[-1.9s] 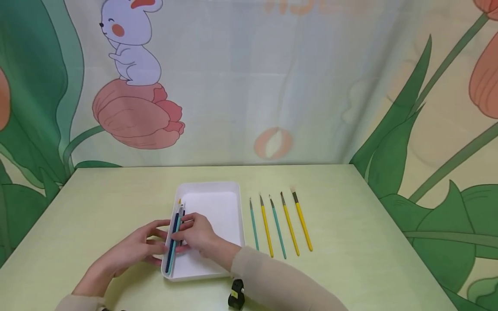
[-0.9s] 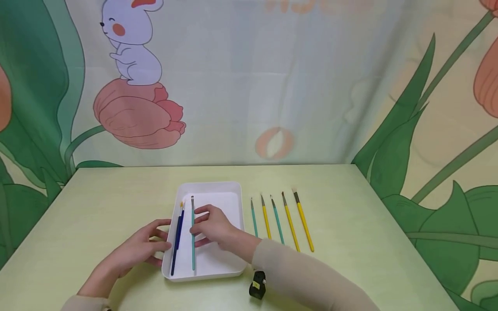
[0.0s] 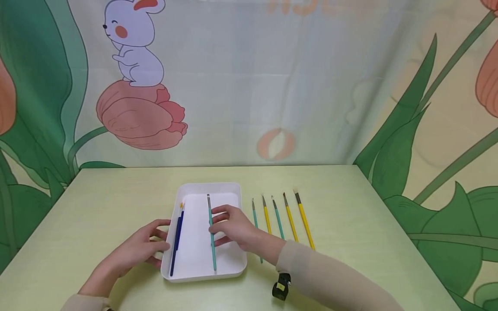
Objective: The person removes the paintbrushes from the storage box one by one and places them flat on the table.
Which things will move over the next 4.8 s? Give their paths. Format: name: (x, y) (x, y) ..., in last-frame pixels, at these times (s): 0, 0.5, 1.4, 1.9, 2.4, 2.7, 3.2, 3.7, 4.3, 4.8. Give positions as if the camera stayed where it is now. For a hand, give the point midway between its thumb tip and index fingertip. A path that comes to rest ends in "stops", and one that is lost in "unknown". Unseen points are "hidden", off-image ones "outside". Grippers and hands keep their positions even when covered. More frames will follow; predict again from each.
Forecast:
white plastic storage tray: (205, 231) (203, 231) (197, 231) stops
teal flat-tipped paintbrush: (212, 233) (219, 231) (240, 230) (243, 232) stops
left hand: (175, 225) (173, 225) (167, 225) stops
right hand: (209, 213) (215, 209) (234, 208) (237, 211) (236, 213) (237, 213) (238, 215) (240, 218) (233, 203) (211, 206)

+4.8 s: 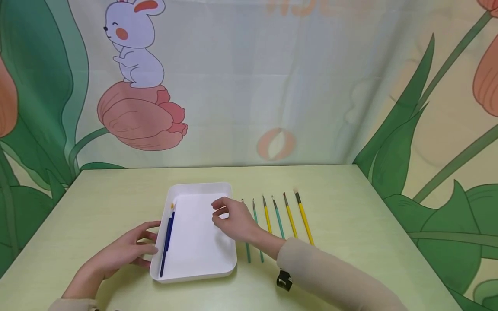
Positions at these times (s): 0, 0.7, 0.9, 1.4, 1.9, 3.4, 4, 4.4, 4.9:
long navy paintbrush with orange bristles: (167, 240) (167, 240) (167, 240) (167, 240) (164, 241) (177, 236) (189, 234) (198, 231) (210, 226)
right hand: (212, 206) (184, 220) (178, 221) (171, 218) (168, 224) (177, 221) (187, 218) (195, 215) (207, 210)

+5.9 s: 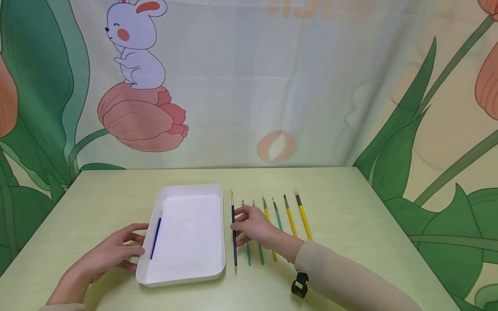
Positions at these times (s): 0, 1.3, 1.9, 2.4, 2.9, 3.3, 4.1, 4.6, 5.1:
right hand: (228, 212) (230, 219) (229, 222) (229, 223) (229, 215) (223, 201) (187, 220) (175, 223) (169, 219)

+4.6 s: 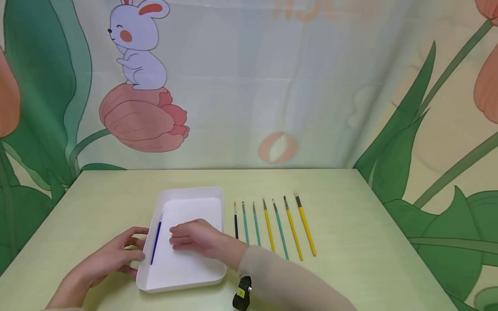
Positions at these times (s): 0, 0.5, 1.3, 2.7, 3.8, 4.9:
short thin blue paintbrush: (157, 237) (157, 237) (156, 239) (151, 257) (150, 254) (158, 250)
right hand: (175, 224) (169, 219) (165, 222) (159, 235) (155, 239) (162, 234)

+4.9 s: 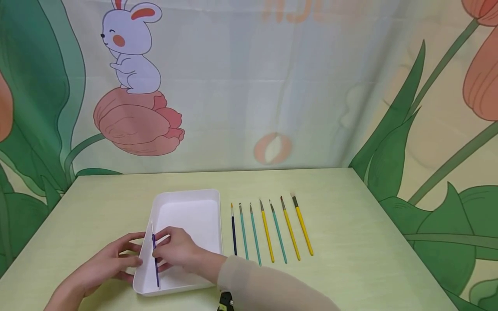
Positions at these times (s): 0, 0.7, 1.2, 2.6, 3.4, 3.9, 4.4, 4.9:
short thin blue paintbrush: (155, 254) (175, 243) (198, 238) (220, 238) (219, 238) (218, 238) (218, 239) hidden
left hand: (152, 237) (149, 235) (144, 235) stops
right hand: (159, 238) (176, 228) (197, 222) (218, 223) (220, 218) (223, 218) (214, 231) unknown

